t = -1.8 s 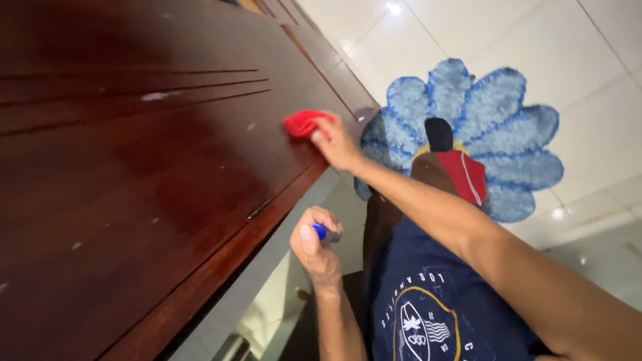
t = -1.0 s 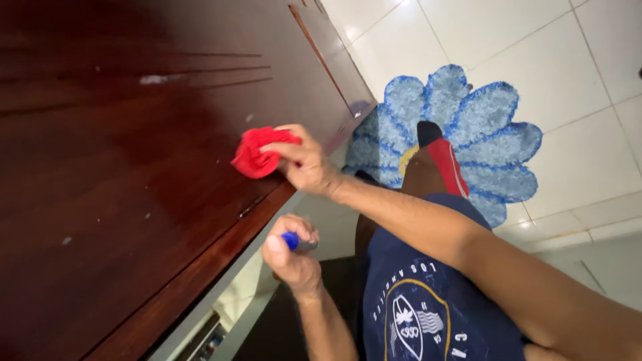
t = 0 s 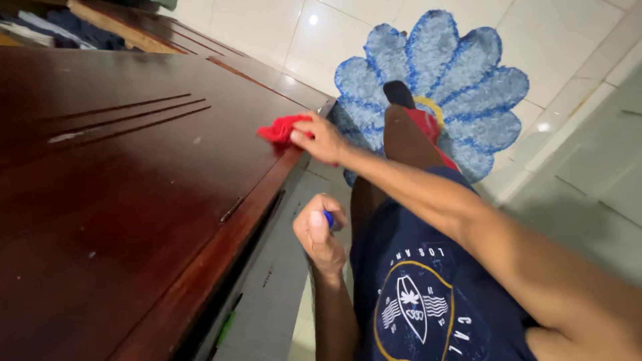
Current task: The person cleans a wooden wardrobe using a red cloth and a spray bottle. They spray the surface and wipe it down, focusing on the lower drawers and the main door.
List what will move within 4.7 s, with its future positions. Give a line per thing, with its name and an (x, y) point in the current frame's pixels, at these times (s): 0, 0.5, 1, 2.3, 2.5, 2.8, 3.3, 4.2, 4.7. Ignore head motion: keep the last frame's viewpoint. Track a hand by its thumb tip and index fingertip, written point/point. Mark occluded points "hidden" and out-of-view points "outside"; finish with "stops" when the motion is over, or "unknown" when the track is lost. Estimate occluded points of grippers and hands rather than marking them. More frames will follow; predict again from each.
red cloth: (283, 129) (237, 156) (227, 151) (232, 95) (204, 103) (128, 77) (252, 86) (291, 108) (178, 62)
small spray bottle with blue cap: (329, 220) (310, 155) (262, 178) (237, 136) (226, 130) (207, 126) (207, 114) (220, 120) (218, 121)
left hand: (318, 214)/(341, 217) (287, 151)/(325, 156) (228, 188)/(283, 176) (210, 130)/(265, 136) (194, 131)/(253, 129) (174, 128)/(236, 123) (175, 111)/(239, 114) (189, 122)/(246, 121) (186, 125)/(243, 122)
right hand: (297, 137)/(293, 128) (268, 153)/(259, 143) (254, 147)/(237, 134) (237, 96)/(236, 91) (218, 103)/(210, 96) (154, 79)/(139, 69) (244, 76)/(245, 76) (281, 102)/(282, 101) (183, 62)/(180, 58)

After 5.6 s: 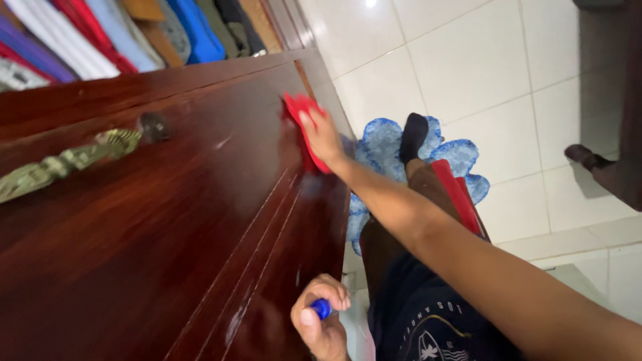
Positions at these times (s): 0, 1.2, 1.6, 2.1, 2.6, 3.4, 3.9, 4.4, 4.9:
red cloth: (303, 120) (249, 55) (246, 110) (272, 151) (325, 203) (315, 219) (243, 171) (244, 155) (274, 171)
small spray bottle with blue cap: (323, 309) (340, 306) (341, 296) (343, 292) (367, 322) outside outside outside (292, 324)
left hand: (304, 309)/(340, 306) (332, 304)/(357, 302) (339, 298)/(358, 297) (340, 291)/(359, 291) (368, 330)/(381, 317) outside outside outside (262, 346)/(300, 310)
right hand: (304, 118)/(303, 108) (254, 61)/(253, 51) (263, 124)/(257, 106) (284, 169)/(278, 152) (324, 209)/(323, 201) (318, 230)/(312, 217) (257, 186)/(249, 165) (259, 166)/(250, 149) (281, 189)/(274, 169)

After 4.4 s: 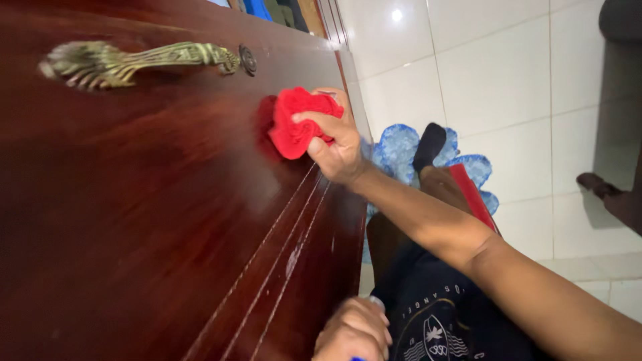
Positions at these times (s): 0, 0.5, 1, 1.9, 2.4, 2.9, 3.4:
red cloth: (298, 121) (321, 143) (341, 147) (311, 49) (327, 113) (341, 143) (329, 87)
small spray bottle with blue cap: (359, 358) (346, 275) (363, 239) (345, 199) (346, 201) (346, 214) (333, 143)
left hand: (383, 358)/(378, 344) (321, 289)/(351, 265) (332, 238)/(366, 227) (336, 201)/(353, 193) (316, 191)/(349, 187) (313, 201)/(347, 199) (308, 124)/(335, 137)
right hand: (311, 134)/(304, 117) (325, 161)/(320, 141) (334, 161)/(335, 132) (310, 62)/(305, 45) (324, 122)/(322, 105) (333, 138)/(335, 117) (322, 84)/(325, 67)

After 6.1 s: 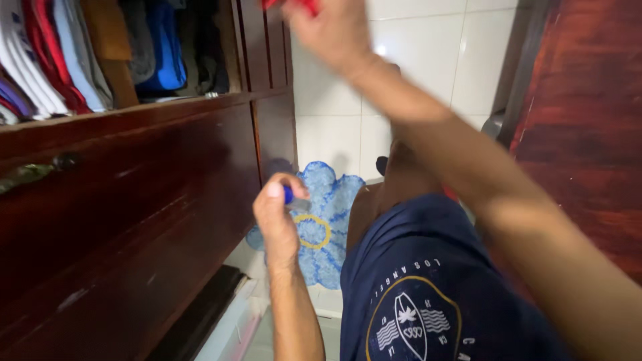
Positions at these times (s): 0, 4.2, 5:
red cloth: (299, 5) hidden (82, 62)
small spray bottle with blue cap: (292, 198) (82, 187) hidden
left hand: (275, 183)/(299, 194) (40, 183)/(109, 190) (85, 129)/(145, 151)

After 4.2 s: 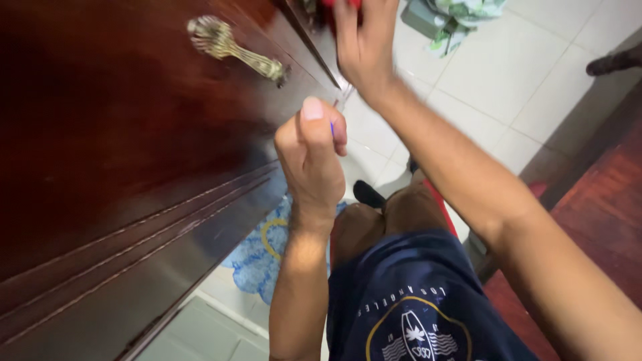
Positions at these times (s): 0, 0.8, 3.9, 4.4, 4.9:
small spray bottle with blue cap: (332, 128) hidden outside outside outside
wooden wardrobe door with red poster: hidden (271, 11) outside stops
left hand: (312, 104)/(339, 143) (353, 73)/(370, 121) outside outside outside

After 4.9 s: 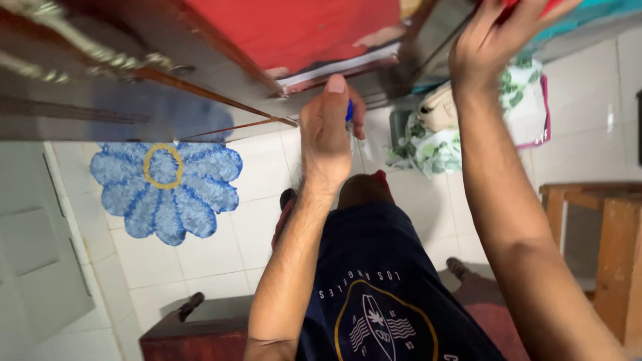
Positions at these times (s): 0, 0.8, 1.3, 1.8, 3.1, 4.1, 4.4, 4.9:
red cloth: (527, 5) outside (247, 72) (254, 74) (311, 117) (351, 92) (368, 85) (385, 82)
small spray bottle with blue cap: (349, 114) (195, 159) (159, 170) (160, 166) (237, 142) hidden hidden hidden
left hand: (333, 83)/(358, 124) (154, 133)/(208, 154) (129, 149)/(173, 169) (134, 150)/(175, 169) (228, 124)/(242, 142) (323, 110)/(317, 132) (320, 110)/(318, 131) (324, 99)/(321, 121)
right hand: outside outside (259, 88)/(239, 79) (254, 87)/(250, 76) (330, 115)/(338, 110) (365, 87)/(370, 83) (381, 78)/(393, 75) (405, 85)/(402, 79)

